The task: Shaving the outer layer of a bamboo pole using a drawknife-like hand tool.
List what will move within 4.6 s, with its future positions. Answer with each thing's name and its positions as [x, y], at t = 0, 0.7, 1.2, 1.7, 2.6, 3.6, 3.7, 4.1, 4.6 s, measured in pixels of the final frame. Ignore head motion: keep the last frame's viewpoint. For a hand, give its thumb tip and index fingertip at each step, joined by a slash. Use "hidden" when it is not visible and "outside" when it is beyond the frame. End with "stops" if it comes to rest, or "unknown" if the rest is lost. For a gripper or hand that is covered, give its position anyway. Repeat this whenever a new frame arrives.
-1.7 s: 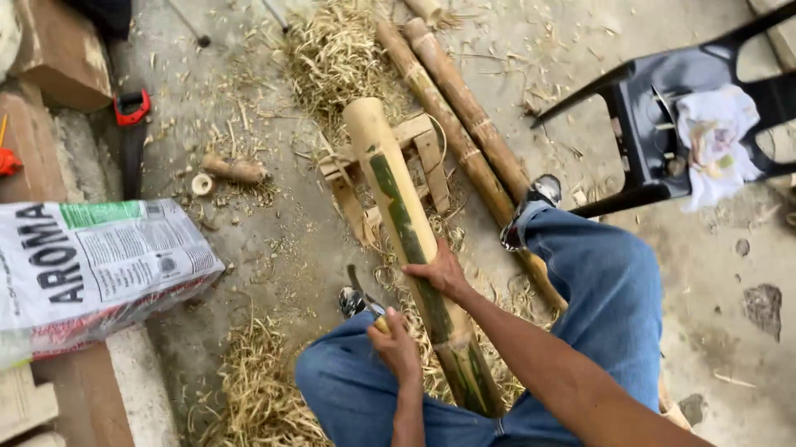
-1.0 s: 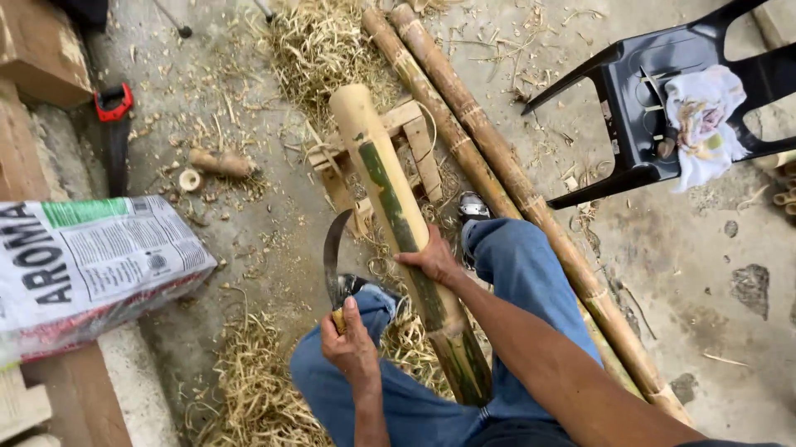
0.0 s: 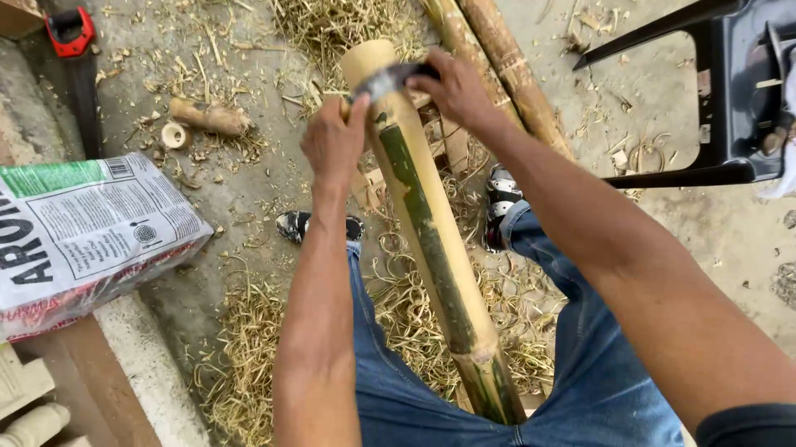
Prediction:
curved sickle-like knife with wooden handle: [381, 83] [384, 89] [427, 219] [474, 357] [377, 101] [465, 331] [467, 349] [394, 146] [382, 109]
left hand: [364, 100]/[350, 122] [366, 111]/[346, 134] [410, 236]/[392, 253] [463, 370]/[442, 383] [365, 116]/[351, 134] [452, 346]/[434, 348] [454, 357]/[433, 356] [383, 161]/[370, 172] [370, 122]/[356, 137]
right hand: [411, 77]/[426, 79] [407, 96]/[428, 92] [453, 215]/[468, 213] [504, 352]/[517, 351] [401, 100]/[422, 96] [490, 328]/[513, 325] [489, 349]/[510, 348] [416, 138]/[422, 138] [405, 103]/[426, 101]

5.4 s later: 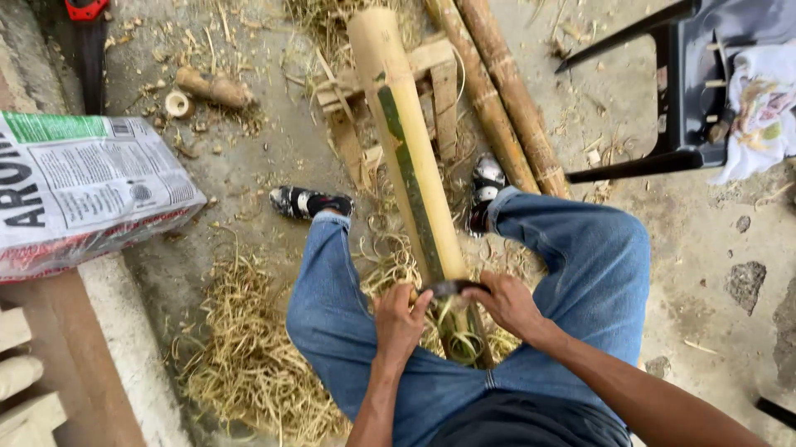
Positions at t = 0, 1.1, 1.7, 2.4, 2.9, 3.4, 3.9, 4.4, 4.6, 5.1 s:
curved sickle-like knife with wooden handle: [442, 288] [393, 107] [442, 294] [375, 36] [410, 137] [451, 310] [409, 161] [451, 292] [375, 243] [307, 219]
left hand: [427, 292]/[414, 291] [380, 121]/[368, 132] [428, 297]/[413, 297] [363, 55]/[344, 55] [395, 154]/[375, 160] [438, 319]/[420, 317] [399, 180]/[376, 175] [437, 309]/[423, 309] [377, 288]/[386, 299] [326, 261]/[345, 264]
right hand: [467, 293]/[486, 296] [415, 105]/[436, 101] [467, 287]/[486, 288] [396, 38]/[418, 33] [429, 140]/[454, 136] [476, 308]/[492, 304] [435, 157]/[451, 153] [485, 275]/[497, 273] [533, 227]/[533, 227] [420, 253]/[453, 231]

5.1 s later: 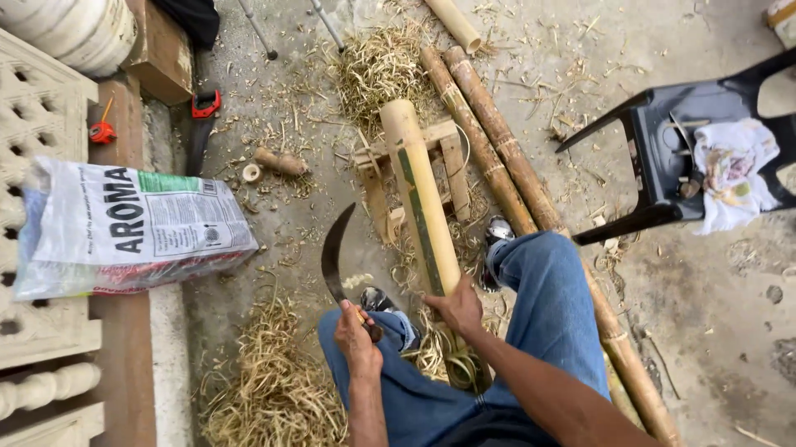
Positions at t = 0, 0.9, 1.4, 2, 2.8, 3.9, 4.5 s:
curved sickle-like knife with wooden handle: [331, 267] [355, 242] [396, 165] [390, 164] [422, 278] [389, 156] [414, 250]
thick bamboo pole with green stripe: [430, 242] [415, 252] stops
left hand: [343, 303]/[360, 309] [355, 279]/[361, 295] [383, 177]/[376, 189] [379, 173]/[365, 177] [411, 289]/[394, 292] [378, 166]/[369, 177] [403, 259]/[386, 265]
right hand: [426, 299]/[457, 283] [470, 250]/[489, 244] [414, 162]/[424, 163] [408, 164]/[424, 166] [443, 280]/[461, 282] [404, 153]/[420, 156] [431, 251]/[448, 250]

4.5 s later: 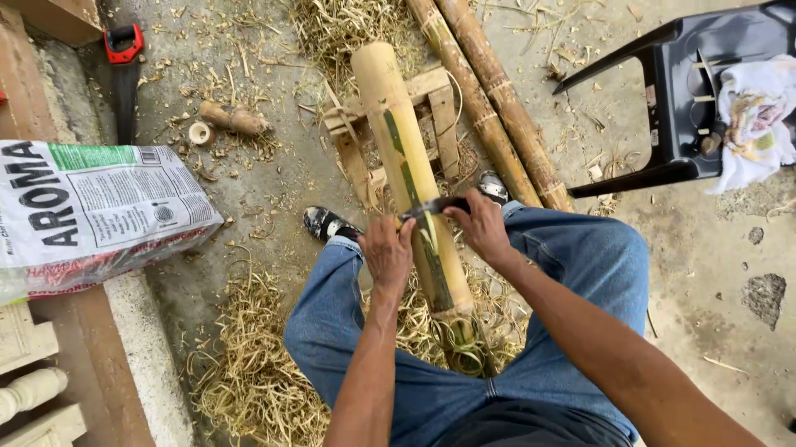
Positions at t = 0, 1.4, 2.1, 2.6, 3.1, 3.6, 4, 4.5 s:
curved sickle-like knife with wooden handle: [424, 209] [389, 107] [435, 266] [410, 187] [385, 87] [405, 175] [419, 226] [426, 257]
left hand: [413, 220]/[393, 226] [378, 120]/[367, 131] [427, 277]/[410, 277] [400, 197]/[390, 207] [375, 98]/[364, 111] [396, 188]/[383, 192] [409, 237]/[393, 238] [420, 273]/[406, 269]
right hand: [445, 210]/[463, 207] [406, 104]/[430, 103] [458, 269]/[475, 259] [429, 179]/[436, 181] [404, 82]/[422, 80] [424, 174]/[444, 169] [439, 226]/[457, 220] [449, 253]/[468, 253]

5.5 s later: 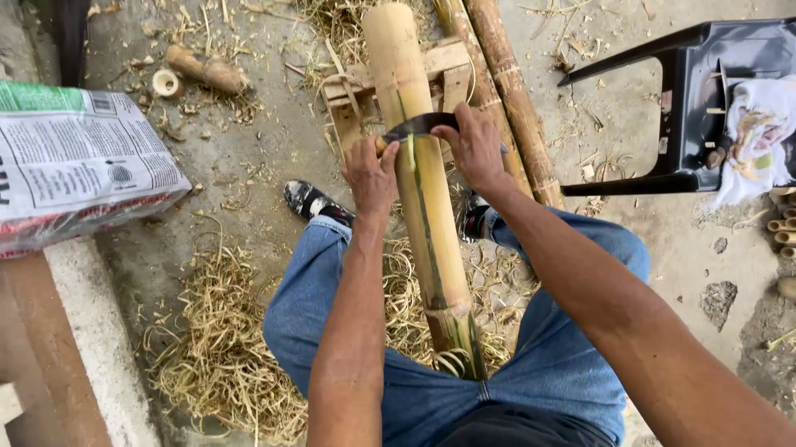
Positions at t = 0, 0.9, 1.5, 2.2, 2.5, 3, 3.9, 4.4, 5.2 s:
curved sickle-like knife with wooden handle: [410, 127] [433, 295] [399, 52] [431, 239] [444, 320] [429, 207] [353, 250] [378, 268] [401, 114]
thick bamboo pole with green stripe: [425, 194] [425, 194] [425, 194] [425, 194] [425, 194] [425, 194] [432, 201] [432, 242] [418, 220]
left hand: [398, 146]/[382, 145] [419, 313]/[405, 311] [385, 70]/[363, 67] [417, 257]/[396, 248] [430, 330]/[412, 325] [415, 227]/[391, 220] [378, 265]/[395, 274] [398, 301]/[413, 304] [382, 133]/[369, 151]
right hand: [432, 131]/[458, 130] [456, 299]/[478, 297] [425, 54]/[440, 54] [458, 242]/[477, 240] [469, 328]/[482, 322] [449, 213]/[471, 205] [425, 250]/[459, 236] [415, 285]/[458, 255] [423, 115]/[438, 104]

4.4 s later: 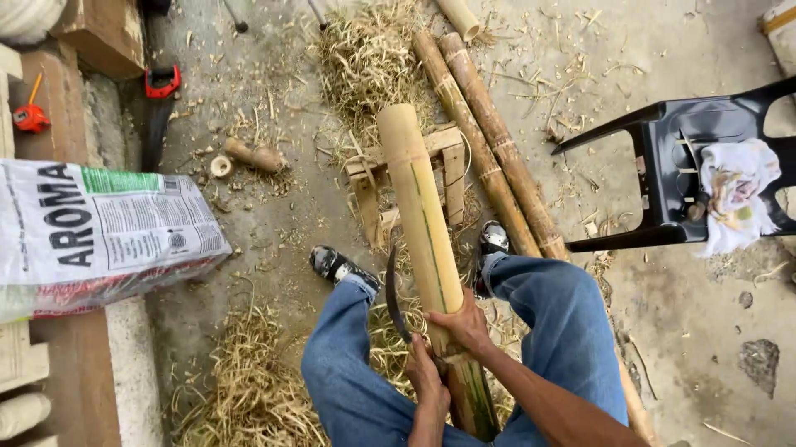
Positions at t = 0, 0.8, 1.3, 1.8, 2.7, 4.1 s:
curved sickle-like knife with wooden handle: [393, 304] [401, 171] [386, 134] [406, 198] [430, 292] [421, 254]
thick bamboo pole with green stripe: [435, 269] [416, 243] stops
left hand: [414, 334]/[428, 338] [387, 186]/[378, 202] [375, 144]/[361, 154] [396, 209]/[378, 216] [419, 303]/[406, 306] [411, 267]/[394, 265]
right hand: [426, 313]/[464, 287] [418, 169]/[430, 160] [405, 133]/[422, 133] [425, 196]/[446, 196] [454, 289]/[475, 290] [446, 254]/[464, 253]

